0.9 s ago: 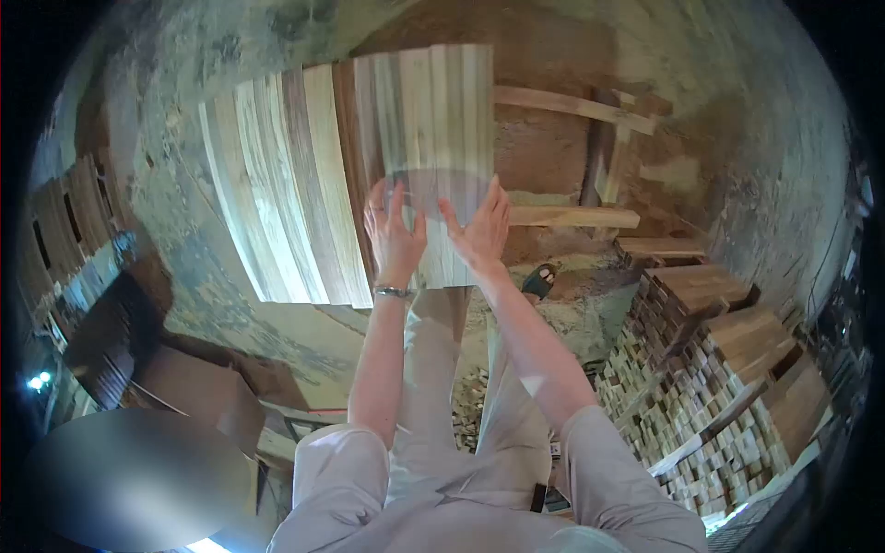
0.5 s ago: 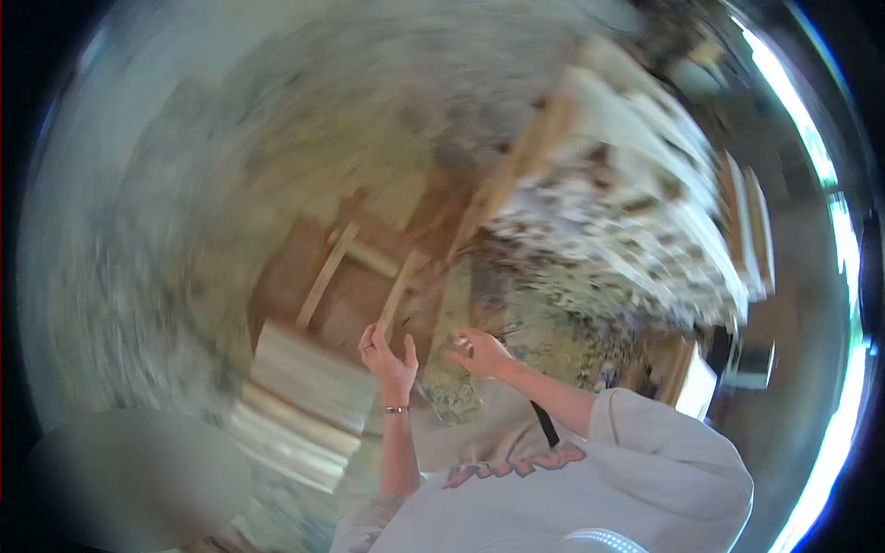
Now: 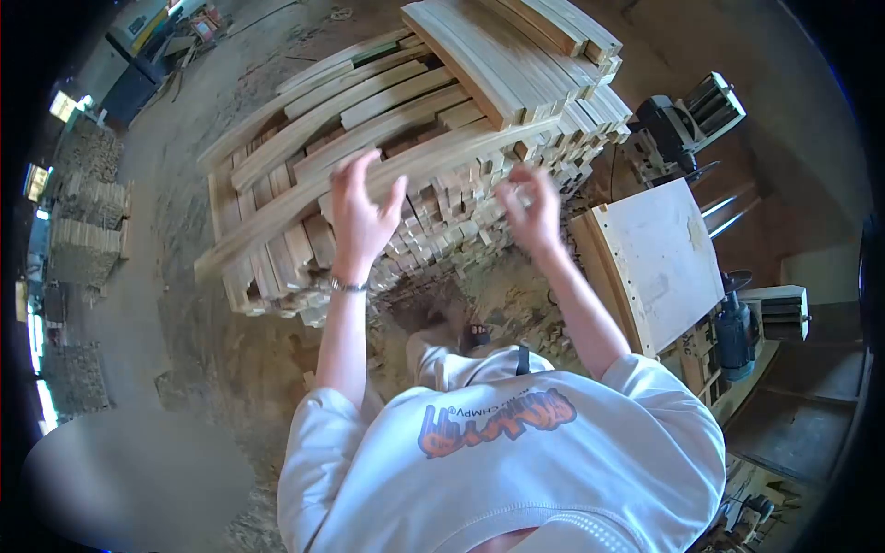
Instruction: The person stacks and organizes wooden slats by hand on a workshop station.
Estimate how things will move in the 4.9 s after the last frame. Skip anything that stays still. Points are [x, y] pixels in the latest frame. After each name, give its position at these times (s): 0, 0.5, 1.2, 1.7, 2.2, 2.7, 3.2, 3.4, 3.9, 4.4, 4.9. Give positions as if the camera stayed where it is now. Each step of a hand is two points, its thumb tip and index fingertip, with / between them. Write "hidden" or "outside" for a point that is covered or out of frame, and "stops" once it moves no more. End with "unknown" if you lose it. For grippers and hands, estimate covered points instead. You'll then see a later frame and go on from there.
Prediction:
bundle of wooden slats: [463, 58] [446, 59] [416, 78] [406, 128] [602, 163] [676, 266] stops
bundle of wooden slats: [514, 53] [514, 53] [553, 75] [560, 111] [675, 261] [659, 290] [647, 279] [645, 275] [644, 274] [635, 276] [636, 279]
left hand: [402, 179]/[378, 154] [472, 55]/[414, 28] [422, 114]/[369, 71] [356, 183]/[365, 166] [590, 208]/[573, 184] [685, 258]/[707, 246] [629, 198]/[625, 191] [609, 194]/[603, 198] [627, 192]/[621, 196] [625, 192]/[619, 199] [634, 190]/[625, 189]
right hand: [500, 189]/[514, 169] [517, 102]/[537, 89] [585, 142]/[614, 95] [566, 129]/[590, 101] [677, 306]/[698, 273] [652, 305]/[677, 298] [664, 358]/[660, 362] [667, 354]/[663, 355] [678, 344]/[666, 345] [671, 348]/[654, 353] [680, 341]/[671, 353]

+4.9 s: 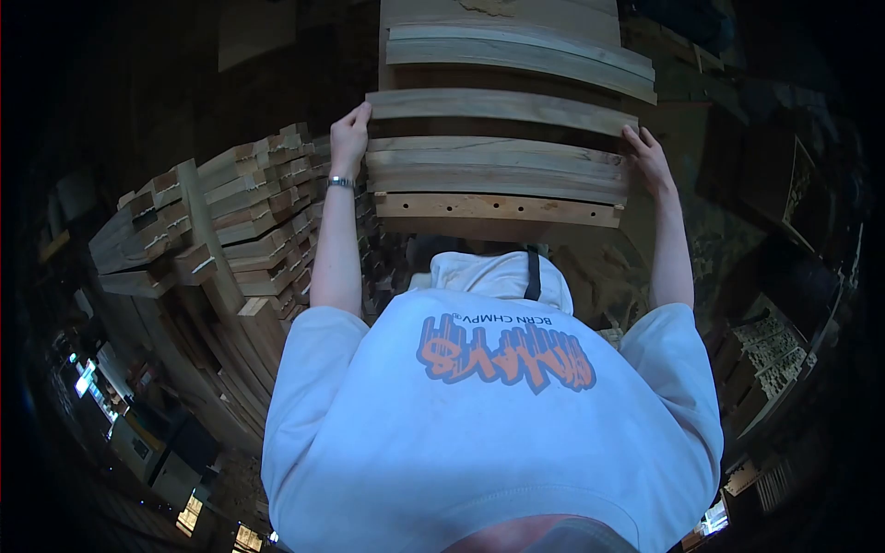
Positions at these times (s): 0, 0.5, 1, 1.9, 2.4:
bundle of wooden slats: [520, 53] [520, 53] [520, 53] [502, 41] [497, 83]
single wooden slat: [501, 106] [503, 127] stops
single wooden slat: hidden hidden [501, 78] [499, 104] [499, 104]
left hand: [367, 104]/[366, 104] [360, 107]/[378, 111] [369, 81]/[368, 83] [365, 39]/[372, 43] [362, 85]/[369, 87]
right hand: [626, 129]/[631, 128] [630, 118]/[621, 129] [628, 95]/[624, 102] [631, 59]/[631, 66] [623, 94]/[623, 94]

